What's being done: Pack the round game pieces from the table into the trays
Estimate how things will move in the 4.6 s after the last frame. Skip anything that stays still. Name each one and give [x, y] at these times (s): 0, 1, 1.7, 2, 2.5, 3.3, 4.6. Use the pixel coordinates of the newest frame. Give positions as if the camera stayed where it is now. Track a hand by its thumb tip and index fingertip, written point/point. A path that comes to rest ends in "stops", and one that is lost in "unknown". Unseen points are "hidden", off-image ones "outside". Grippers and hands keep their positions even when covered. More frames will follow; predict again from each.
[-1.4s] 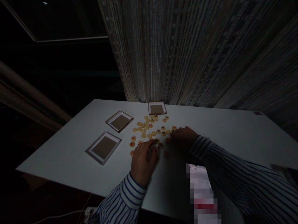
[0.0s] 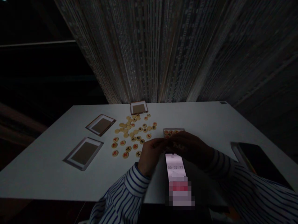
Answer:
round wooden game piece with black character: [166, 142] [177, 133] hidden hidden hidden hidden hidden
round wooden game piece with black character: [144, 126] [144, 126] [144, 126] [146, 125] [148, 121] [170, 127] [173, 131]
left hand: [168, 141]/[171, 141] [163, 141]/[164, 141] [143, 126]/[142, 124] [145, 126]/[147, 123] [148, 122]/[149, 120] [169, 130]/[170, 128] [161, 143]/[161, 140]
right hand: [173, 147]/[167, 142] [180, 137]/[177, 135] [170, 134]/[167, 133] [168, 132]/[165, 131] [169, 128]/[166, 129] [174, 132]/[170, 128] [175, 135]/[172, 135]

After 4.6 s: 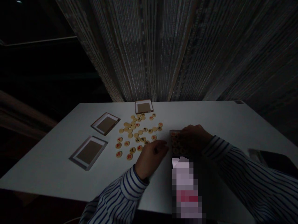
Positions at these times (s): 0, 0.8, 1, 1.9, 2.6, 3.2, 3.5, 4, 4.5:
round wooden game piece with black character: [160, 129] [160, 129] [159, 128] [170, 133] [174, 133] hidden hidden hidden hidden
round wooden game piece with black character: [143, 139] [143, 139] [143, 139] [143, 139] [143, 139] [143, 139] [144, 140] [160, 138] [170, 133]
left hand: [167, 148]/[167, 143] [145, 146]/[147, 142] [145, 142]/[147, 137] [166, 138]/[168, 137] [154, 141]/[155, 138] [140, 144]/[144, 139] [146, 145]/[149, 142] [162, 142]/[160, 138] [170, 136]/[171, 133]
right hand: [183, 138]/[179, 137] [166, 133]/[163, 129] [160, 131]/[159, 127] [174, 138]/[169, 134] [176, 138]/[175, 138] [174, 138]/[169, 136] [169, 141]/[165, 138] [162, 138]/[163, 140] [175, 139]/[170, 134]

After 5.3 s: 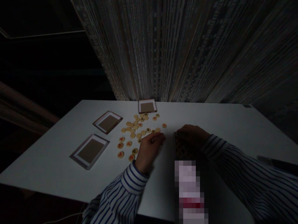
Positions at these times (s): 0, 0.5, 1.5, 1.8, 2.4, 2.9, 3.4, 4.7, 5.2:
round wooden game piece with black character: [149, 130] [149, 130] [149, 130] [149, 130] [149, 130] [149, 130] [147, 129] [184, 134] hidden
left hand: [164, 137]/[165, 135] [149, 133]/[150, 133] [150, 138]/[153, 135] [158, 135]/[160, 133] [137, 139]/[140, 136] [123, 141]/[127, 138] [131, 139]/[135, 135] [174, 146]/[175, 143] [172, 145]/[173, 143]
right hand: [179, 135]/[177, 133] [180, 136]/[176, 134] [158, 139]/[158, 139] [166, 136]/[165, 131] [161, 140]/[162, 139] [154, 138]/[153, 134] [147, 131]/[148, 130] [186, 136]/[185, 135] [186, 136]/[184, 137]

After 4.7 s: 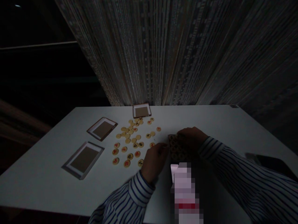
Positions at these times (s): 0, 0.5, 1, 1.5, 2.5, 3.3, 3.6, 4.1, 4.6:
round wooden game piece with black character: [152, 119] [152, 119] [152, 119] [152, 119] [172, 127] [184, 136] hidden hidden hidden
left hand: [168, 149]/[169, 146] [166, 148]/[167, 145] [152, 135]/[155, 134] [144, 123]/[145, 121] [171, 125]/[173, 126] [169, 136]/[170, 135] [169, 137]/[170, 135] stops
right hand: [179, 138]/[178, 137] [179, 138]/[178, 139] [172, 129]/[169, 128] [153, 121]/[151, 118] [175, 130]/[170, 125] [186, 139]/[182, 136] [186, 140]/[182, 137] [184, 139]/[180, 137] [185, 138]/[180, 138]

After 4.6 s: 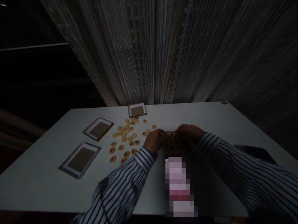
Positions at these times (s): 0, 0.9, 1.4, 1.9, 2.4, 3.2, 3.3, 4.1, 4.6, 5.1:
round wooden game piece with black character: [136, 118] [136, 118] [136, 118] [136, 118] [135, 116] [137, 114] [138, 114] [177, 132] [188, 133] [187, 134]
left hand: [165, 134]/[166, 134] [151, 132]/[152, 132] [128, 127]/[130, 124] [125, 123]/[128, 123] [127, 119]/[131, 118] [133, 115]/[136, 115] [135, 115]/[137, 115] [178, 132]/[178, 128] [190, 135]/[189, 133] [187, 134]/[190, 132]
right hand: [179, 135]/[174, 134] [179, 126]/[174, 126] [172, 125]/[168, 125] [139, 117]/[138, 118] [137, 117]/[136, 119] [137, 117]/[136, 113] [138, 118]/[137, 114] [172, 138]/[177, 131] [187, 136]/[189, 136] [189, 139]/[183, 133]

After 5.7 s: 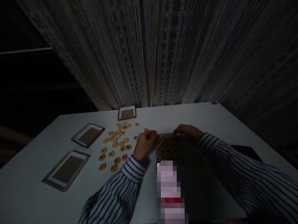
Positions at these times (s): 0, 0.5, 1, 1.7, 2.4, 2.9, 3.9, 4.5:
left hand: [157, 135]/[157, 132] [153, 137]/[154, 134] [153, 142]/[155, 139] [156, 150]/[157, 145] [155, 153]/[155, 147] [155, 154]/[155, 148] [155, 157]/[155, 150] [157, 156]/[160, 151]
right hand: [175, 137]/[174, 135] [176, 137]/[173, 135] [179, 140]/[176, 139] [179, 142]/[176, 141] [179, 149]/[178, 147] [180, 149]/[178, 147] [183, 150]/[178, 144] [183, 149]/[176, 143]

